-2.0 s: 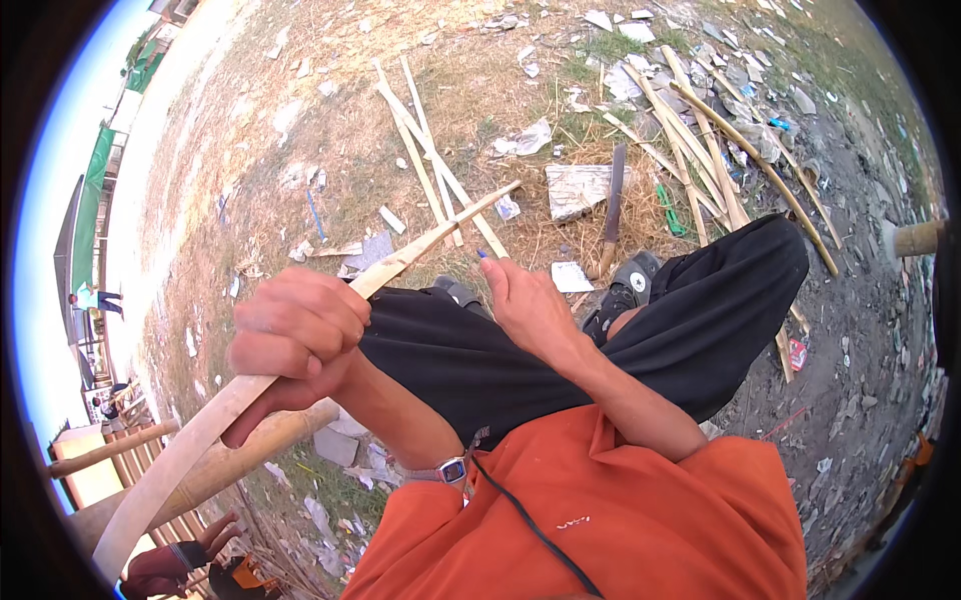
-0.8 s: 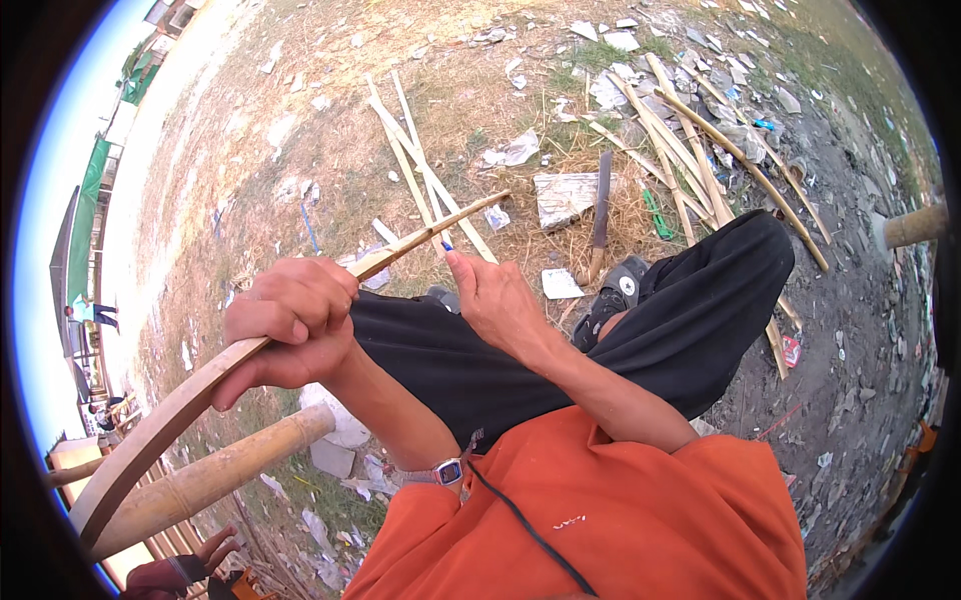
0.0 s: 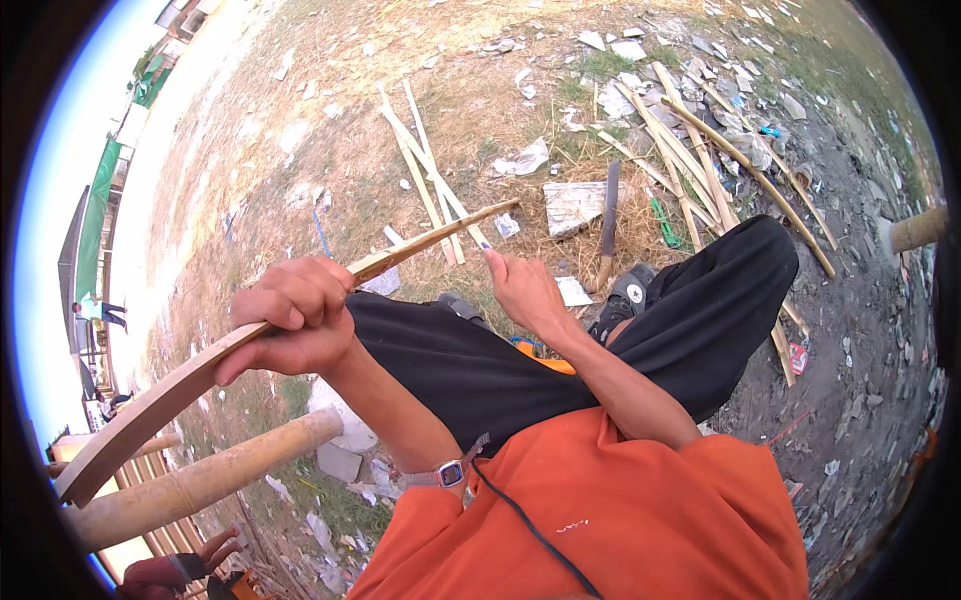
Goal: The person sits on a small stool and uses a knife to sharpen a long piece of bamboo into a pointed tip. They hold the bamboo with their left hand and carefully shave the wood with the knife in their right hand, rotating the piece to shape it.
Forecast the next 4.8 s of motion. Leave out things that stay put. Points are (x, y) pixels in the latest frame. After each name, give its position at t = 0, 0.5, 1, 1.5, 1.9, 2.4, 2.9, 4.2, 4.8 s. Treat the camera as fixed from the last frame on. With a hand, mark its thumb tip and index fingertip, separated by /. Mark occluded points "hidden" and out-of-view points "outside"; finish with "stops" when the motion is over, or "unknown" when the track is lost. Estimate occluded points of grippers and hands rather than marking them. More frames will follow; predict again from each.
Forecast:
long tapered bamboo piece: (363, 270) (376, 260) (372, 263) (396, 264) (375, 274) (384, 275) (402, 275) (375, 274) (376, 279)
blue utility knife: (486, 250) (490, 239) (512, 231) (549, 164) (480, 262) (470, 275) (473, 267) (482, 242) (517, 234)
left hand: (213, 382)/(287, 317) (219, 384)/(299, 316) (212, 381)/(288, 313) (241, 396)/(324, 317) (236, 413)/(318, 340) (243, 424)/(327, 349) (258, 430)/(341, 350) (226, 397)/(310, 334) (231, 394)/(320, 331)
right hand: (487, 251)/(497, 271) (494, 245)/(500, 265) (512, 240)/(529, 255) (554, 167)/(567, 196) (489, 265)/(497, 287) (478, 283)/(487, 309) (481, 275)/(487, 298) (487, 244)/(493, 262) (515, 242)/(536, 249)

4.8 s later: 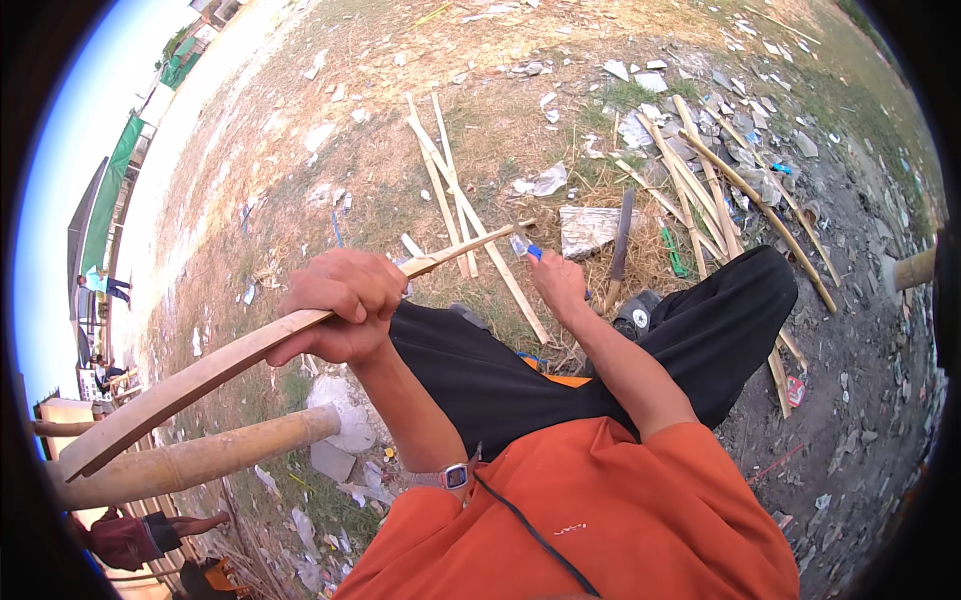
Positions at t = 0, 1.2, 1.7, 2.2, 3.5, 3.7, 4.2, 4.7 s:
long tapered bamboo piece: (413, 268) (435, 263) (422, 263) (395, 260) (444, 250) (437, 252) (436, 247) (441, 269)
blue utility knife: (533, 250) (503, 265) (529, 255) (591, 229) (482, 256) (511, 260) (473, 259) (479, 273)
left hand: (259, 359)/(354, 311) (279, 384)/(371, 323) (269, 380)/(359, 317) (242, 351)/(326, 298) (280, 347)/(378, 285) (269, 355)/(367, 292) (268, 341)/(367, 285) (289, 360)/(381, 296)
right hand: (531, 258)/(550, 266) (508, 270)/(513, 302) (529, 256)/(539, 277) (590, 231)/(603, 247) (492, 265)/(491, 289) (517, 264)/(520, 291) (477, 272)/(489, 308) (484, 279)/(494, 298)

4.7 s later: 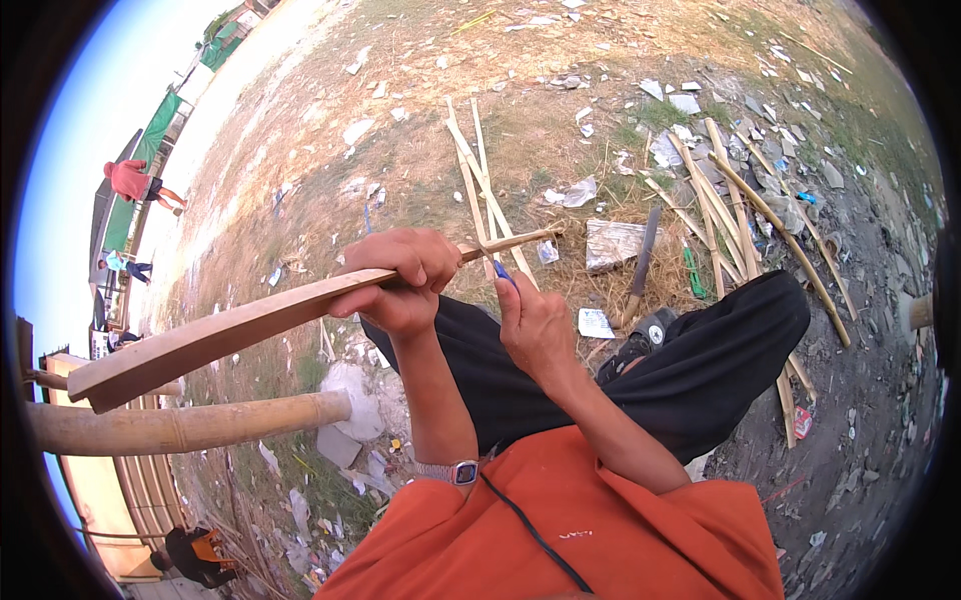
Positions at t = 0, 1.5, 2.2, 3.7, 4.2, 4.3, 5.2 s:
long tapered bamboo piece: (467, 255) (454, 236) (480, 246) (454, 275) (457, 261) (462, 256) (434, 249)
blue utility knife: (502, 271) (531, 260) (549, 259) (498, 293) (531, 273) (506, 278) (519, 276)
left hand: (318, 321)/(409, 276) (290, 320)/(389, 276) (313, 334)/(410, 291) (317, 407)/(403, 341) (311, 376)/(398, 310) (322, 385)/(406, 314) (324, 359)/(408, 305)
right hand: (505, 277)/(514, 297) (535, 264)/(538, 290) (555, 261)/(560, 286) (504, 299)/(510, 325) (533, 280)/(538, 311) (518, 283)/(522, 315) (524, 279)/(533, 307)

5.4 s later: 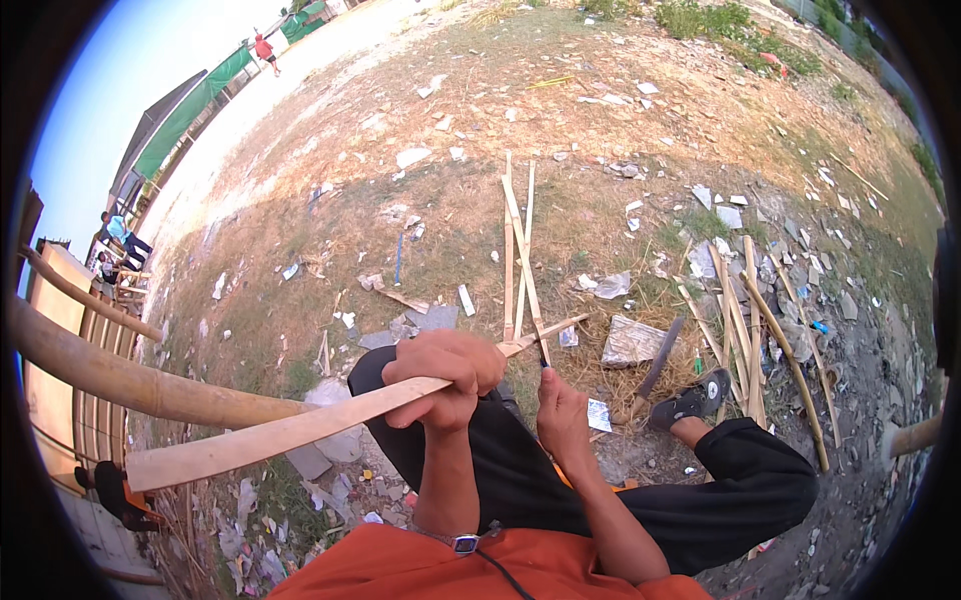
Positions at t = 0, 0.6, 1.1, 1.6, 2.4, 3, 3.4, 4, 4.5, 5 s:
blue utility knife: (544, 363) (553, 377) (535, 375) (528, 367) (557, 372) (539, 357) (563, 370) (571, 359) (570, 355) (525, 370)
left hand: (376, 422)/(462, 387) (371, 432)/(456, 394) (350, 432)/(436, 396) (352, 439)/(437, 399) (347, 408)/(434, 375) (339, 421)/(430, 388) (332, 416)/(422, 387) (330, 417)/(421, 389) (326, 424)/(423, 390) (334, 435)/(432, 401)
right hand: (544, 372)/(540, 390) (557, 378)/(554, 405) (538, 383)/(535, 409) (539, 375)/(533, 400) (550, 366)/(555, 383) (542, 364)/(539, 387) (558, 357)/(558, 383) (563, 352)/(566, 368) (573, 358)/(570, 393) (533, 378)/(529, 404)

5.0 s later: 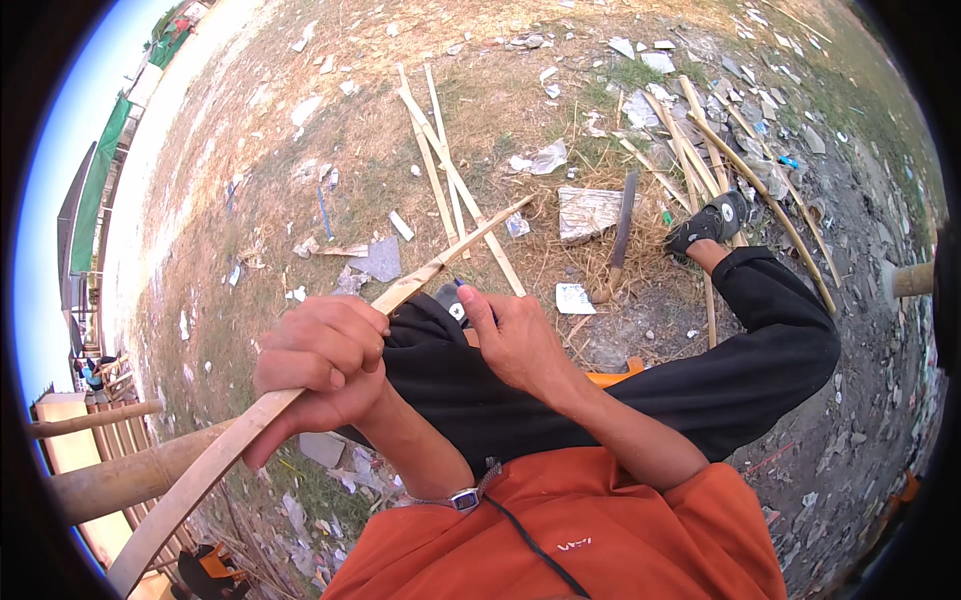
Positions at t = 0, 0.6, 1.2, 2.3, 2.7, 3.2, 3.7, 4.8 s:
long tapered bamboo piece: (389, 301) (385, 297) (381, 295) (351, 301) (355, 292) (366, 291) (363, 295) (355, 255)
blue utility knife: (459, 283) (475, 266) (500, 249) (498, 243) (493, 226) (486, 244) (503, 230) (609, 309)
left hand: (240, 464)/(325, 381) (234, 453)/(316, 371) (237, 452)/(314, 368) (230, 419)/(289, 329) (234, 426)/(295, 329) (237, 437)/(309, 350) (231, 433)/(304, 342) (187, 366)/(270, 277)
right hand: (468, 292)/(481, 319) (483, 266)/(499, 294) (501, 253)/(510, 278) (497, 229)/(511, 250) (500, 222)/(518, 252) (503, 242)/(507, 264) (511, 232)/(526, 246) (608, 270)/(623, 271)

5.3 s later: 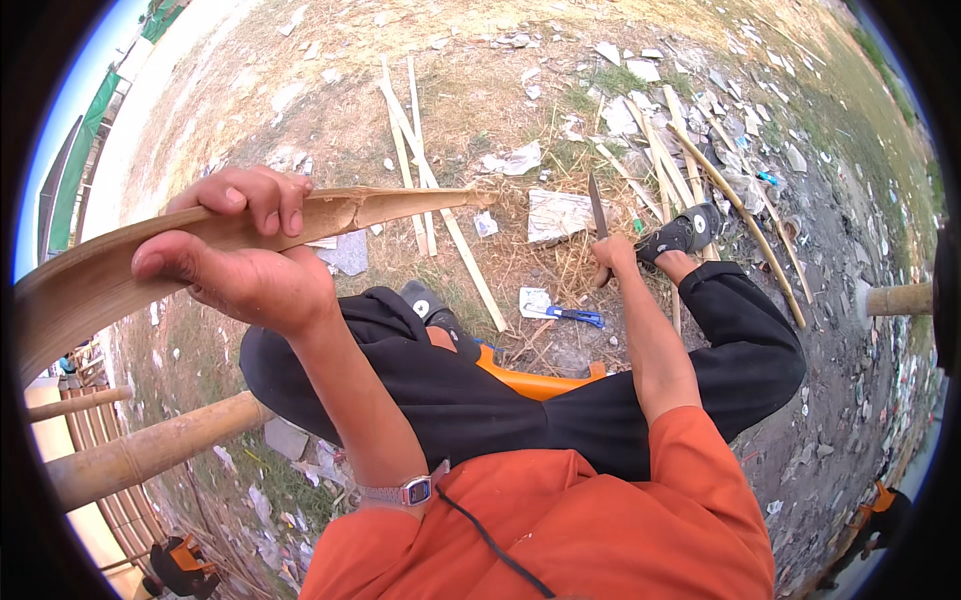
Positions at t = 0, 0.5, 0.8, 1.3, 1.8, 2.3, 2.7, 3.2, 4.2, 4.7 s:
machete with wooden handle: (599, 219) (598, 208) (616, 188) (478, 214) (482, 213) (484, 211) (468, 151) (484, 216) (501, 229) (500, 236)
left hand: (130, 280)/(240, 200) (139, 271)/(239, 202) (138, 282)/(236, 207) (131, 268)/(235, 198) (125, 257)/(224, 186) (124, 244)/(221, 179) (117, 262)/(215, 186) (123, 273)/(226, 191) (130, 257)/(238, 180) (130, 247)/(237, 180)
right hand: (598, 247)/(606, 251) (605, 250)/(599, 247) (612, 228)/(609, 221) (500, 258)/(510, 259) (509, 246)/(515, 249) (511, 254)/(515, 252) (489, 212)/(501, 218) (515, 263)/(516, 242) (531, 256)/(540, 295) (523, 264)/(540, 306)

